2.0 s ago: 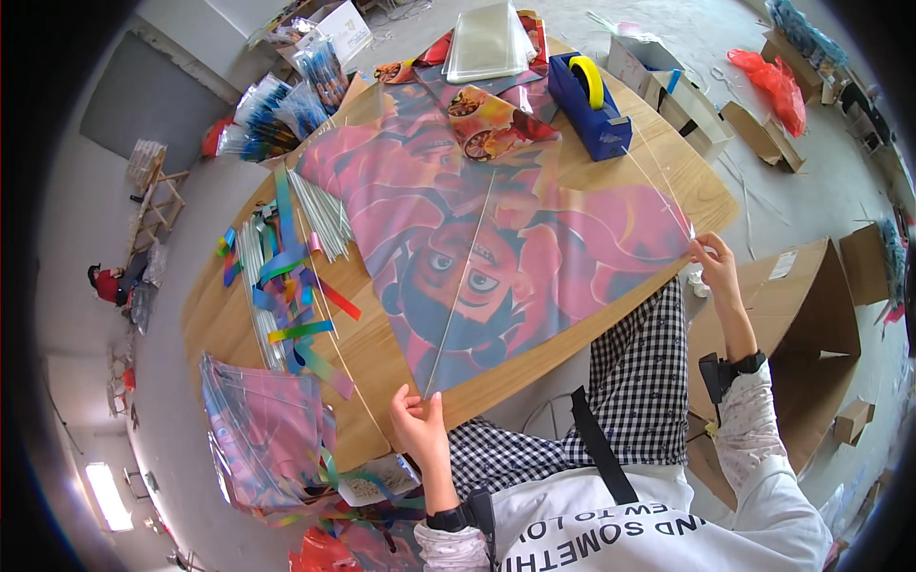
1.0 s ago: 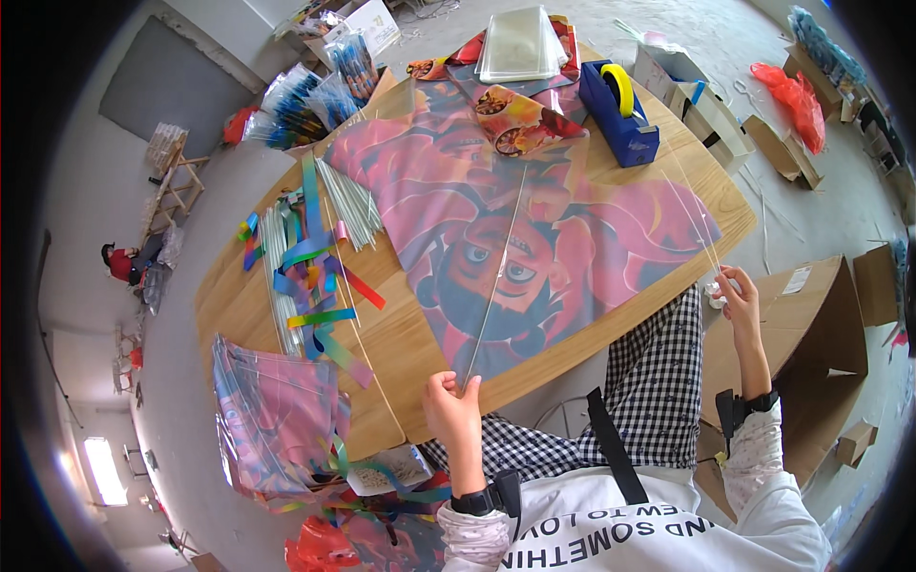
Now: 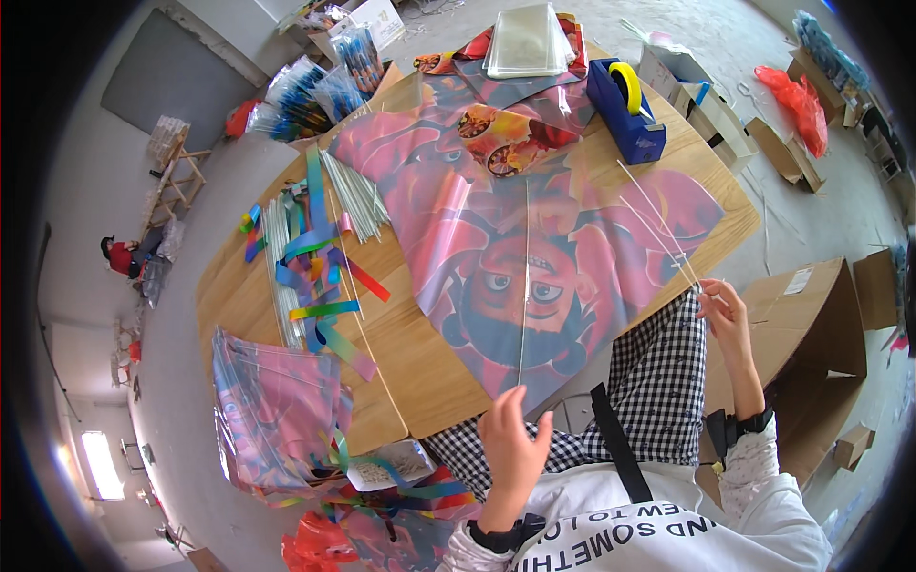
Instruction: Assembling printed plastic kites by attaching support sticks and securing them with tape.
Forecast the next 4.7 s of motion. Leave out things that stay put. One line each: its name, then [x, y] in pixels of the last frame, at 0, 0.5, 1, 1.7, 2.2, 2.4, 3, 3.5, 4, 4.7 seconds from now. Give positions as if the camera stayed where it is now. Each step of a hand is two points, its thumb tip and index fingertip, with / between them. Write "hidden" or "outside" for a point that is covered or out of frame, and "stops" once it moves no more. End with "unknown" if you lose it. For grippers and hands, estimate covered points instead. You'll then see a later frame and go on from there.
pink printed plastic kite sheet: [537, 257] [539, 264] [538, 271] [569, 351] [547, 328] [550, 319] [551, 315] [548, 334] [533, 354] [533, 350]
thin white support stick: [658, 243] [669, 236] [716, 228] [585, 218] [636, 172] [658, 177] [653, 185] [603, 207] [478, 331] [498, 315]
thin white support stick: [657, 217] [668, 213] [721, 215] [593, 240] [643, 186] [667, 179] [671, 193] [656, 202] stops
left hand: [547, 418]/[520, 390] [516, 409]/[519, 405] [452, 393]/[457, 403] [450, 415]/[445, 424] [402, 374]/[391, 374] [410, 346]/[383, 329] [599, 346]/[579, 312] [579, 394]/[571, 369] [541, 383]/[528, 350] [582, 389]/[583, 376]
right hand: [702, 298]/[701, 296] [711, 297]/[711, 296] [749, 289]/[748, 287] [686, 258]/[689, 253] [692, 222]/[694, 220] [710, 211]/[712, 210] [705, 230]/[705, 227] [694, 239]/[694, 235] [543, 302]/[540, 296] [572, 289]/[572, 285]

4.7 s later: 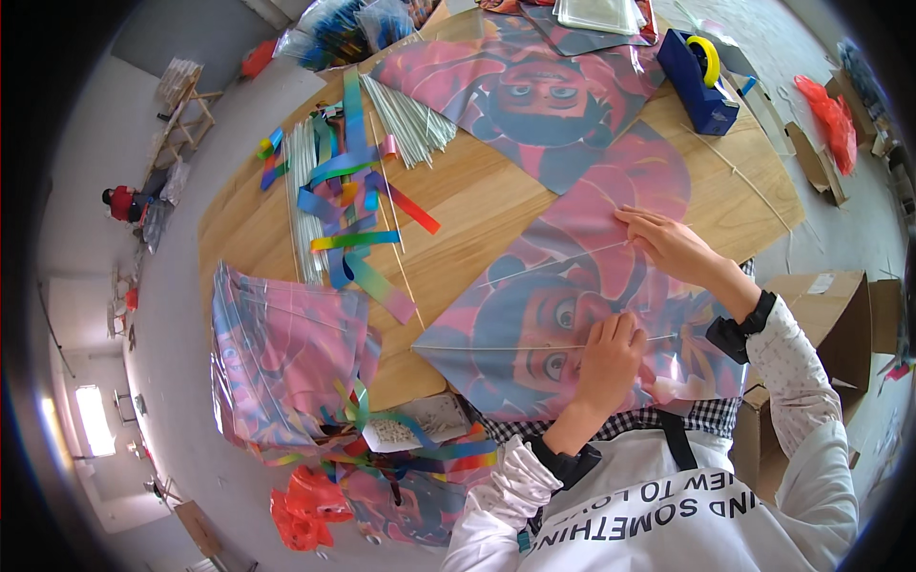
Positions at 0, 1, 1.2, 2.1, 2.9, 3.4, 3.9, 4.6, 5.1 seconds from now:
pink printed plastic kite sheet: [587, 303] [591, 307] [592, 310] [592, 306] [636, 291] [634, 293] [619, 321] stops
thin white support stick: [555, 262] [626, 159] [636, 142] [642, 130] [714, 151] [681, 180] [618, 232] [590, 246] [596, 237]
left hand: [633, 350]/[637, 336] [457, 341]/[424, 318] [448, 347]/[416, 330] [453, 348]/[415, 346] [536, 293]/[476, 282] [529, 292]/[477, 275] [530, 301]/[497, 270] [532, 287]/[539, 266] [541, 283]/[542, 255]
right hand: [637, 244]/[637, 239] [682, 240]/[668, 227] [681, 191]/[679, 187] [657, 193]/[675, 156] [749, 208]/[760, 187] [881, 303]/[880, 288] [721, 233]/[715, 224] [639, 240]/[630, 238] [637, 231]/[632, 225]

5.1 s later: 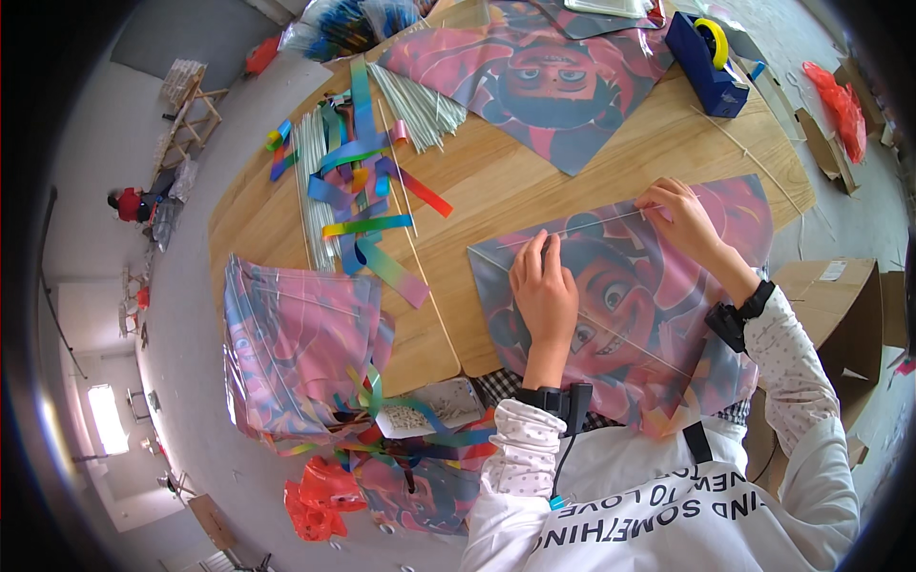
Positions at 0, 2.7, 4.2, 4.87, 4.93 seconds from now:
thin white support stick: [608, 219] [589, 222] [593, 215] [586, 222] [587, 222]
left hand: [554, 266]/[555, 237] [556, 266]/[551, 236] [547, 272]/[556, 272] [545, 271]/[554, 261] [545, 271]/[554, 259]
right hand: [649, 213]/[644, 207] [592, 235]/[588, 216] [603, 223]/[601, 210] [594, 232]/[593, 218] [596, 232]/[594, 218]

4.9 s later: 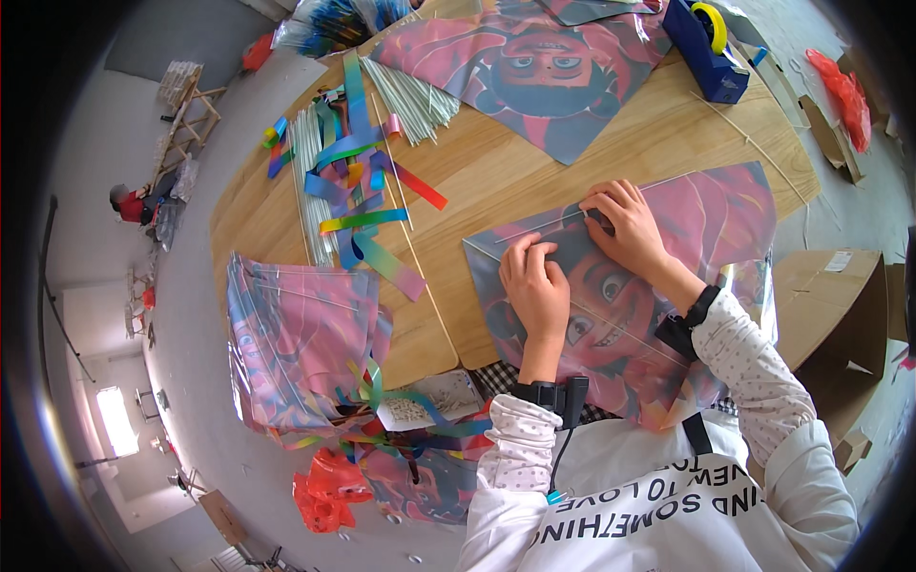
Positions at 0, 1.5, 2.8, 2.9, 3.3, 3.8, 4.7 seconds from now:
thin white support stick: [584, 212] [628, 201] [632, 197] stops
left hand: [542, 262]/[551, 250] [616, 246]/[616, 213] unknown
right hand: [593, 222]/[591, 208] [672, 205]/[670, 191] [641, 209]/[641, 194] stops

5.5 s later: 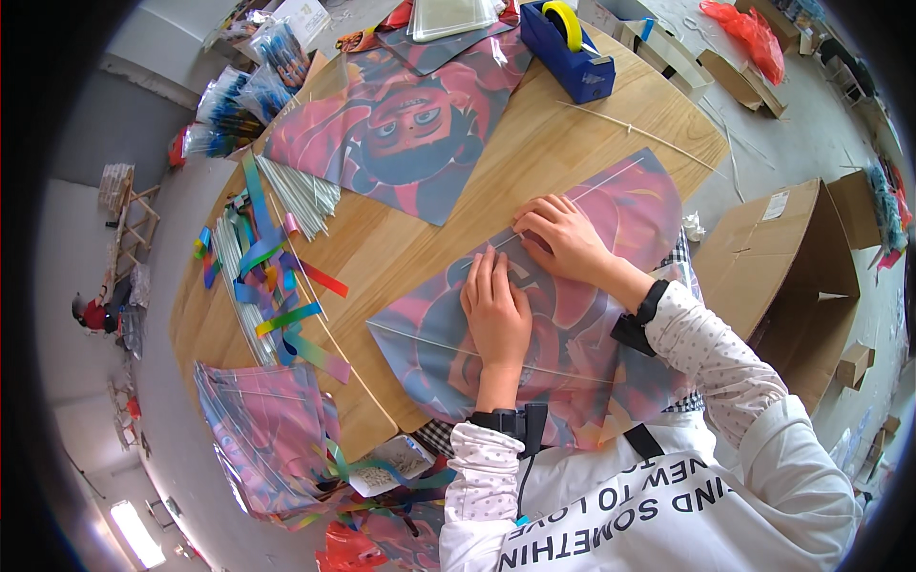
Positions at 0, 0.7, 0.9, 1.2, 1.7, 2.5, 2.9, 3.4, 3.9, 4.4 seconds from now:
thin white support stick: [520, 232] [519, 233] [520, 232] [520, 233] [525, 233] [539, 218] stops
piece of clear tape: hidden hidden hidden hidden hidden hidden hidden [595, 65] [603, 65] [733, 241]
right hand: [530, 242]/[524, 229] [529, 243]/[525, 228] [530, 244]/[526, 226] [528, 247]/[521, 217] [596, 210]/[589, 166] [587, 49]/[590, 58] [577, 53]/[578, 59] [586, 48]/[583, 57] [616, 65]/[616, 76] [744, 247]/[740, 257]

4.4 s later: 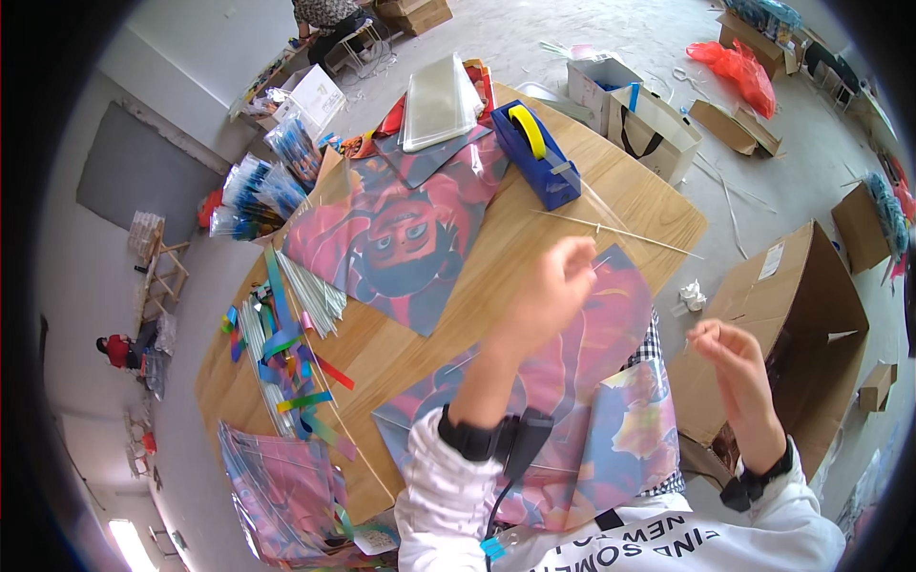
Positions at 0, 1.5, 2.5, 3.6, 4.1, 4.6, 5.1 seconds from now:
thin white support stick: [558, 295] [558, 295] [558, 295] [558, 295] [506, 341] [513, 339] [513, 339]
piece of clear tape: [688, 339] [686, 378] [712, 313] [619, 248] stops
piece of clear tape: hidden [556, 173] hidden [429, 381] [439, 375] stops
left hand: [592, 269]/[588, 247] [563, 173]/[562, 181] [431, 254]/[422, 249] [422, 384]/[423, 387] [432, 379]/[435, 387] stops
right hand: [700, 344]/[697, 353] [696, 405]/[703, 413] [730, 335]/[739, 328] [626, 250]/[630, 253] [630, 241]/[622, 227] stops

